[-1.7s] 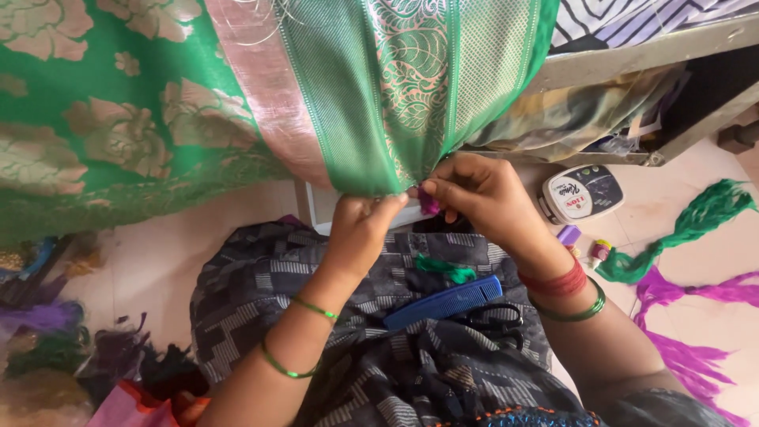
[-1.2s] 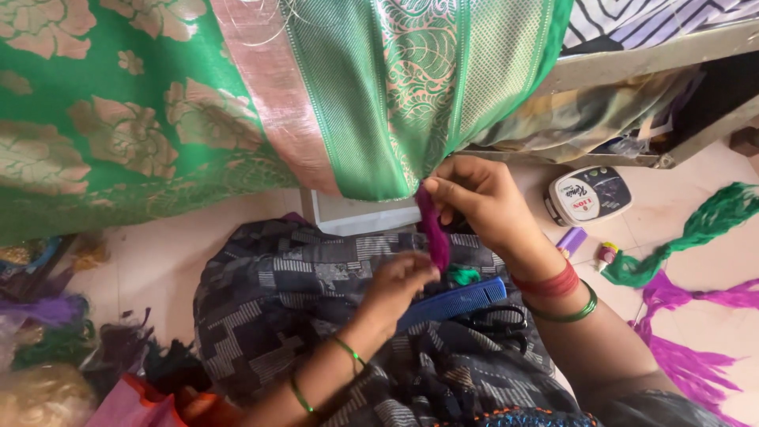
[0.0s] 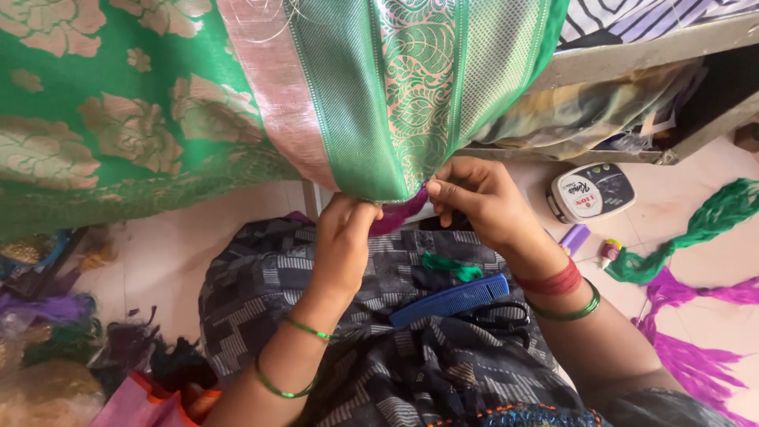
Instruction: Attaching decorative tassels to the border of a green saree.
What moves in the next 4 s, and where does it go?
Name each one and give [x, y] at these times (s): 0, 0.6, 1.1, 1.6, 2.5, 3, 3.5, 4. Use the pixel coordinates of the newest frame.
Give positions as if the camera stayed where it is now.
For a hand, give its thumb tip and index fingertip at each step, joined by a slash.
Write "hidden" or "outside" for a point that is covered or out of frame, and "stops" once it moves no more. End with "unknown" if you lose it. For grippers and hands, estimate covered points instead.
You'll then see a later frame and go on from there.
green saree with pink border: [304, 97] [306, 97] [302, 95] [292, 96] [280, 100] [292, 100] [290, 101] [300, 98]
small magenta thread bundle: [398, 213] [421, 198] [422, 223] [430, 213] [412, 235] [413, 178] [404, 228] [412, 216]
left hand: [370, 205]/[379, 207] [408, 195]/[413, 194] [433, 194]/[431, 180] [431, 183]/[428, 163] [413, 196]/[410, 175] [407, 183]/[396, 183] [406, 187]/[408, 180] [411, 196]/[418, 197]
right hand: [431, 186]/[431, 192] [430, 188]/[427, 193] [437, 190]/[431, 192] [466, 208]/[465, 203] [442, 197]/[426, 192] [456, 191]/[446, 188] [430, 188]/[417, 181] [402, 190]/[384, 183]

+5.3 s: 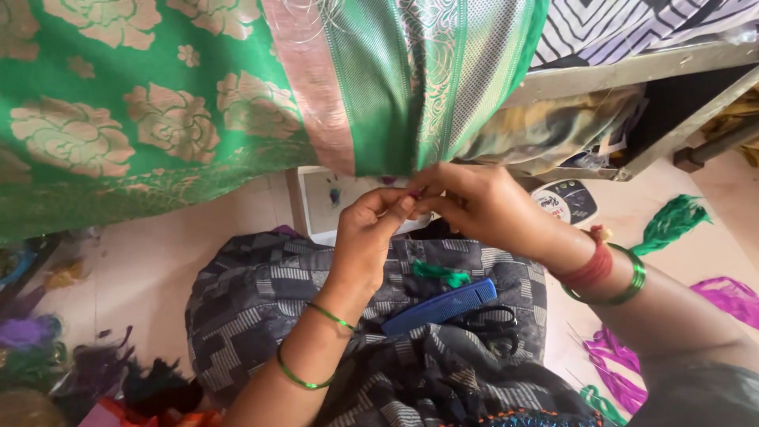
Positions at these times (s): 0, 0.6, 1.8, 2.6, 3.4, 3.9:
green saree with pink border: [308, 93] [300, 89] [296, 88] stops
small magenta thread bundle: [414, 197] hidden [436, 221] [416, 218] [438, 200] [437, 224]
left hand: [408, 201]/[415, 198] [400, 198]/[393, 191] [422, 196]/[412, 196] [377, 183]/[381, 195] [394, 268]/[400, 273] [417, 191]/[415, 200]
right hand: [427, 206]/[419, 185] [402, 183]/[399, 177] [430, 188]/[431, 195] stops

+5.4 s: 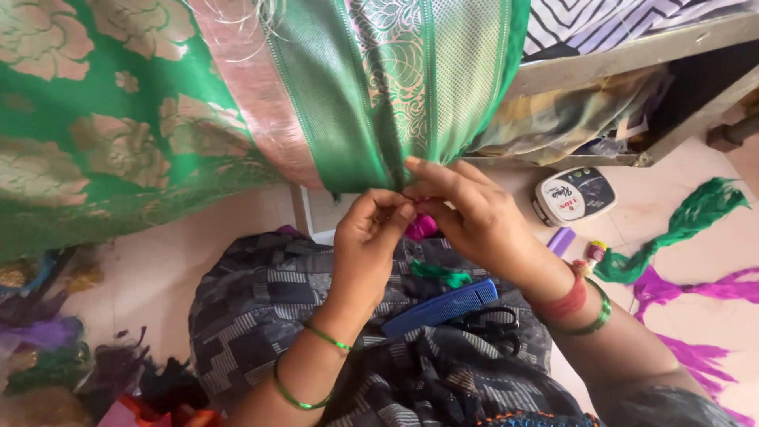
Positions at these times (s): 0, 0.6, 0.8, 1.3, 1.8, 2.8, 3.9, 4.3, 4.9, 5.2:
green saree with pink border: [263, 101] [256, 103] [256, 101] [248, 92] [260, 99] [253, 101] [257, 107] [253, 108] stops
small magenta thread bundle: [421, 225] [414, 217] [423, 213] [409, 201] [432, 231] [421, 210] [418, 238] [422, 217] [418, 238] [417, 221]
left hand: [409, 209]/[409, 203] [406, 211]/[409, 210] [412, 219]/[410, 216] [423, 228]/[416, 220] [413, 209]/[410, 208] [413, 207]/[410, 206] [416, 226]/[414, 225] stops
right hand: [425, 202]/[414, 162] [424, 214]/[420, 200] [427, 188]/[424, 186] [426, 207]/[425, 204] [441, 206]/[433, 202] [438, 189]/[431, 164] [464, 212]/[463, 204] [435, 232]/[438, 219] [442, 228]/[439, 212] [471, 204]/[473, 185]

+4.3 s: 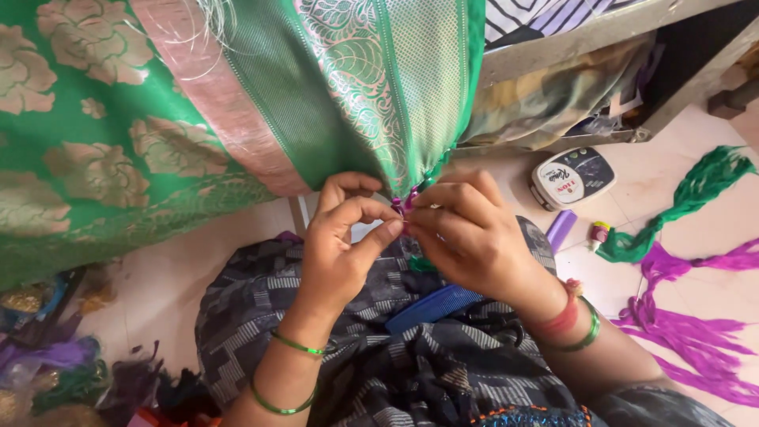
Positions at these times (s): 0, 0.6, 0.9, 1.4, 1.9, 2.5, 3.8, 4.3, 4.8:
green saree with pink border: [228, 114] [225, 112] [225, 112] [242, 111] [242, 97] [267, 118] [223, 88] [231, 81] [232, 82]
small magenta thread bundle: [404, 213] [403, 234] [401, 217] [414, 236] [399, 204] [400, 194] [370, 190] [362, 188] [372, 186]
black-handled scissors: [480, 323] [480, 323] [480, 323] [480, 323] [480, 323] [485, 321] [489, 236] [509, 189] [467, 157]
left hand: [399, 225]/[396, 221] [398, 226]/[393, 221] [395, 225]/[392, 220] [384, 203]/[381, 205] [387, 214]/[385, 209] [394, 200]/[390, 198] [299, 165]/[301, 143] [375, 149]/[381, 139] [370, 160]/[382, 157]
right hand: [417, 227]/[417, 215] [424, 223]/[417, 208] [451, 198]/[451, 178] [449, 206]/[456, 208] [426, 213]/[429, 209] [507, 351]/[497, 326] [515, 279]/[526, 267] [550, 242]/[561, 207] [513, 195]/[519, 158]

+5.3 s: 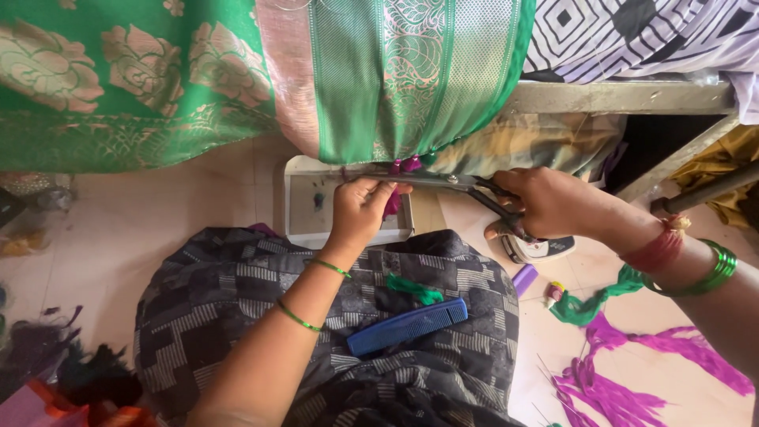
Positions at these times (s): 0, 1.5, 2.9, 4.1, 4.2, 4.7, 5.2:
green saree with pink border: [285, 76] [285, 76] [278, 94] [277, 104] stops
small magenta thread bundle: [393, 202] [339, 251] [439, 248] [343, 255] [326, 255] [324, 245] [414, 270]
blue comb: [408, 326] [408, 326] [408, 326] [406, 327] [401, 334] [493, 221] [593, 269]
black-handled scissors: [457, 183] hidden [464, 340] stops
thin metal crochet needle: hidden [371, 247] hidden hidden [305, 203] [307, 188] hidden
left hand: [393, 181]/[402, 181] [317, 240]/[322, 237] [428, 193]/[439, 199] [332, 239]/[340, 239] [315, 234]/[323, 233] [318, 224]/[326, 219] [542, 252]/[541, 246]
right hand: [487, 234]/[504, 196] [386, 245]/[372, 232] [474, 244]/[474, 237] [451, 318]/[451, 293] [445, 335]/[444, 307] [537, 267]/[540, 265] [583, 298]/[585, 298]

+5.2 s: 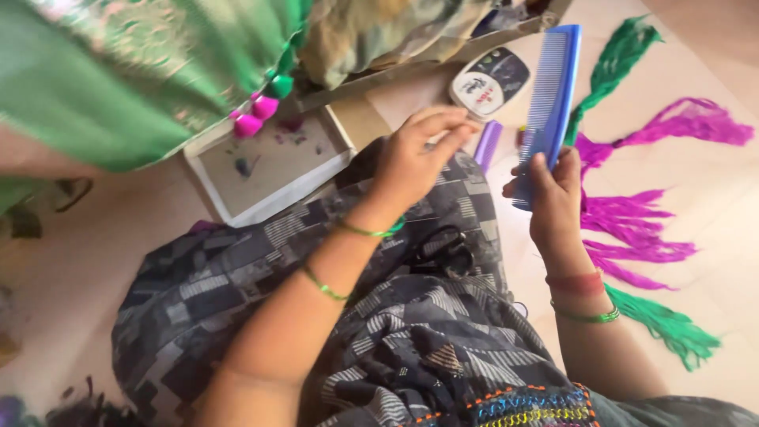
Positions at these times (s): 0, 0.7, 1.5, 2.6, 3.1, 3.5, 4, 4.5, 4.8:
small magenta thread bundle: [337, 216] [464, 187] [453, 191] [440, 195] [441, 192] [441, 193] [442, 192] [428, 198] [399, 192]
blue comb: [547, 113] [502, 136] [477, 165] [472, 179] [484, 176] [455, 201] [504, 180] [461, 190] [496, 183]
left hand: [460, 135]/[461, 126] [445, 204]/[448, 205] [429, 208]/[431, 208] [416, 212]/[418, 214] [416, 211]/[417, 212] [417, 214]/[418, 215] [414, 213]/[412, 218] [408, 211]/[408, 216] [364, 185]/[371, 188]
right hand: [537, 158]/[541, 155] [505, 188]/[511, 187] [498, 205]/[500, 200] [512, 208]/[516, 207] [503, 216]/[506, 211] [495, 221]/[502, 216] [505, 214]/[506, 218] [498, 216]/[502, 211] [515, 206]/[507, 213]

